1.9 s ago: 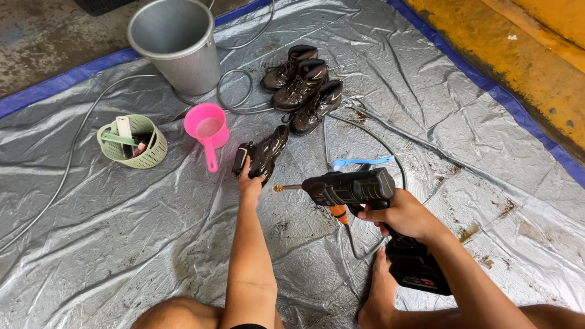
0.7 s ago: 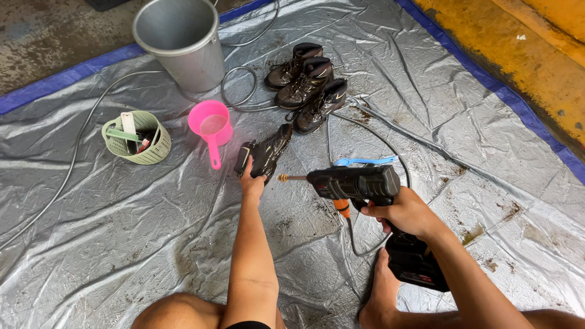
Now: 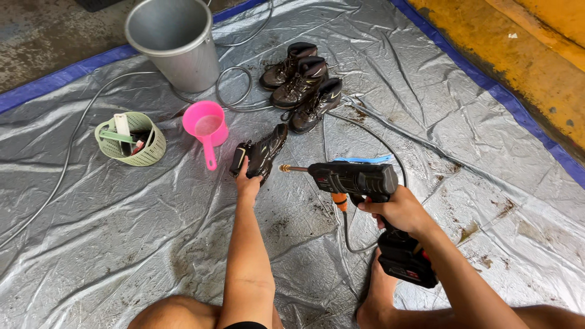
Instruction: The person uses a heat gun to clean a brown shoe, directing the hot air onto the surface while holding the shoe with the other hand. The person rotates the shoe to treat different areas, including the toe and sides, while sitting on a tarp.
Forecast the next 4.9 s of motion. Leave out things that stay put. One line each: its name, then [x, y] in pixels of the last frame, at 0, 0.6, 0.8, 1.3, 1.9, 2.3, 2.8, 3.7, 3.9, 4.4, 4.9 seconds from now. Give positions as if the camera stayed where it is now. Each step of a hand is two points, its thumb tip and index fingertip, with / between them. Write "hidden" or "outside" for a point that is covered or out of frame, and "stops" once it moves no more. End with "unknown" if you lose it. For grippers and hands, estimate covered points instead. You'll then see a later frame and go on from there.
brown hiking boot: [261, 154] [253, 175] [257, 171] [259, 170] [249, 177] stops
black cordless spray gun: [355, 179] [355, 178] [352, 176] [348, 180] [355, 178] [345, 181] [357, 178] [365, 177] [368, 169] stops
left hand: [262, 175]/[245, 157] [243, 199]/[234, 184] [257, 180]/[246, 179] [263, 196]/[259, 170] [255, 204]/[250, 183] [252, 197]/[249, 181] [261, 201]/[262, 169] [264, 200]/[266, 172] stops
right hand: [363, 208]/[368, 208] [366, 208]/[372, 209] [359, 207]/[367, 210] [357, 211]/[368, 216] [365, 209]/[374, 213] [354, 212]/[360, 213] [366, 209]/[369, 209] [372, 205]/[377, 205] [371, 197]/[376, 198] stops

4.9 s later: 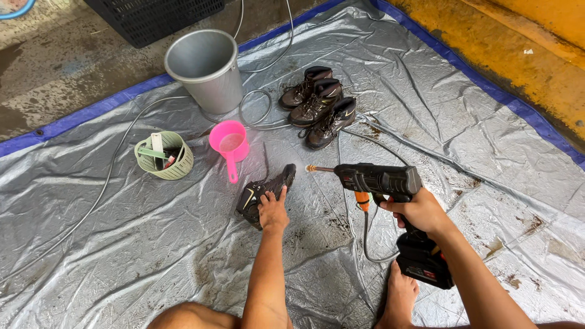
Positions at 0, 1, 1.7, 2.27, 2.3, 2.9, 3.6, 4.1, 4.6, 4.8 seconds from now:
brown hiking boot: [267, 191] [266, 190] [266, 190] [266, 191] [266, 191] [266, 191] [268, 191] [261, 191] [259, 201] [260, 201]
black cordless spray gun: [378, 179] [374, 184] [374, 183] [369, 188] [367, 188] [372, 188] [371, 193] [370, 194] [347, 194] [350, 191]
left hand: [282, 214]/[284, 187] [282, 212]/[283, 186] [283, 213]/[283, 186] [282, 214]/[283, 187] [282, 214]/[283, 187] [285, 215]/[283, 187] [284, 213]/[284, 187] [280, 200]/[270, 178] [290, 174]/[284, 165] [294, 179]/[288, 163]
right hand: [385, 206]/[389, 208] [383, 211]/[387, 213] [383, 213]/[386, 214] [376, 217]/[381, 218] [376, 217]/[380, 218] [383, 216]/[388, 216] [380, 220]/[384, 222] [382, 221]/[388, 223] [353, 218]/[362, 217] [356, 213]/[365, 213]

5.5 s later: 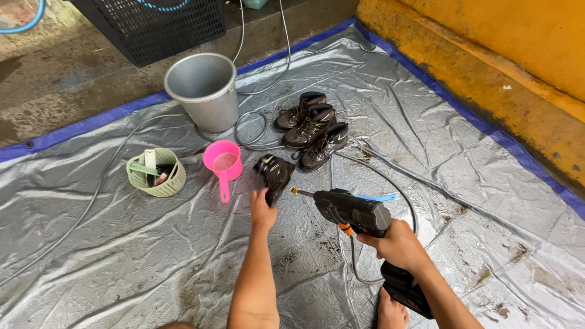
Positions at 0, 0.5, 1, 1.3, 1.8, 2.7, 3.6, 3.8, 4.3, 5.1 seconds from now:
brown hiking boot: [275, 176] [271, 192] stops
black cordless spray gun: [353, 211] [350, 224] [344, 226] [338, 228] [329, 233] [333, 235] [340, 228] [341, 232] [345, 225] [352, 231]
left hand: [273, 204]/[267, 189] [271, 213]/[268, 217] [272, 215]/[265, 216] [274, 216]/[266, 217] [274, 217]/[267, 218] [274, 218]/[270, 224] [273, 217]/[270, 224] [277, 216]/[270, 218] [278, 216]/[271, 214] [271, 215]/[265, 221]
right hand: [360, 242]/[366, 241] [363, 255]/[375, 260] [358, 253]/[376, 254] [351, 256]/[371, 255] [341, 260]/[364, 258] [341, 262]/[361, 257] [353, 256]/[362, 256] [355, 256]/[364, 256] [358, 251]/[367, 251] [369, 255]/[380, 258]

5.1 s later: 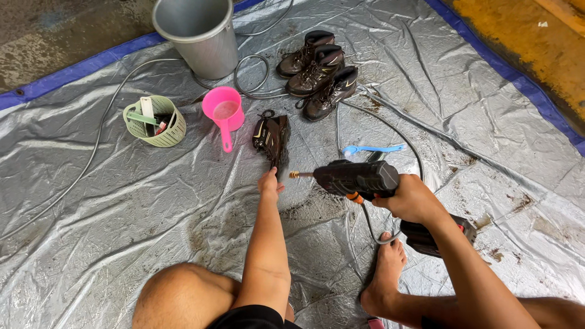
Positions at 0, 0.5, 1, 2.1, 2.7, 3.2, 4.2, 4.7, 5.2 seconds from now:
brown hiking boot: [273, 141] [275, 139] [273, 138] [273, 135] [272, 135] [271, 134] [275, 152] stops
black cordless spray gun: [357, 178] [363, 177] [355, 178] [355, 157] [350, 154] [344, 149] [362, 160] [361, 155] [364, 154]
left hand: [274, 166]/[268, 172] [287, 169]/[278, 157] [280, 179]/[278, 159] [288, 165]/[282, 147] [288, 164]/[281, 146] [288, 165]/[282, 144] [275, 188]/[281, 163] [274, 188]/[280, 162] [273, 185]/[267, 172]
right hand: [374, 201]/[385, 205] [375, 206]/[388, 211] [367, 208]/[378, 212] [364, 186]/[370, 189] [359, 183]/[363, 184] [354, 176]/[360, 176] [373, 187]/[380, 190] [369, 181]/[378, 184] [371, 183]/[374, 183]

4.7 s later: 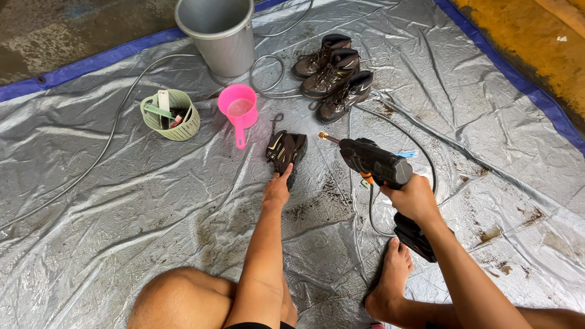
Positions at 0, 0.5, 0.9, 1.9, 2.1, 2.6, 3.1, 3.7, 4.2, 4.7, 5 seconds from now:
brown hiking boot: [287, 154] [287, 154] [283, 140] [280, 147] [280, 143] stops
left hand: [283, 189]/[291, 164] [282, 187]/[277, 173] [273, 173]/[272, 160] [283, 192]/[277, 162] [272, 183]/[280, 155] [278, 182]/[287, 160] [278, 180]/[285, 158] stops
right hand: [382, 189]/[391, 192] [384, 191]/[387, 191] [384, 194]/[387, 194] [383, 194]/[387, 195] [382, 191]/[385, 192] [381, 196]/[385, 198] [381, 201]/[383, 199] [382, 203]/[384, 200] [386, 202]/[388, 200] stops

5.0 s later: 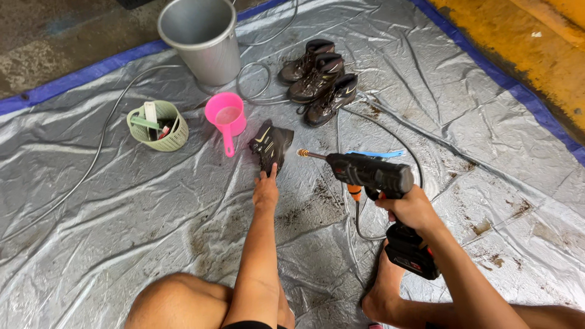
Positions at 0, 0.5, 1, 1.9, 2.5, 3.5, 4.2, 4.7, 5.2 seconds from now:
black cordless spray gun: [370, 174] [366, 179] [360, 183] [345, 195] [344, 195] [354, 188] [358, 187] [364, 182] [362, 184]
right hand: [378, 204]/[381, 204] [377, 208]/[381, 208] [371, 212]/[378, 214] [357, 224]/[363, 227] [356, 223]/[362, 224] [364, 216]/[369, 218] [368, 215]/[373, 218] [374, 210]/[376, 210] [365, 211]/[371, 213]

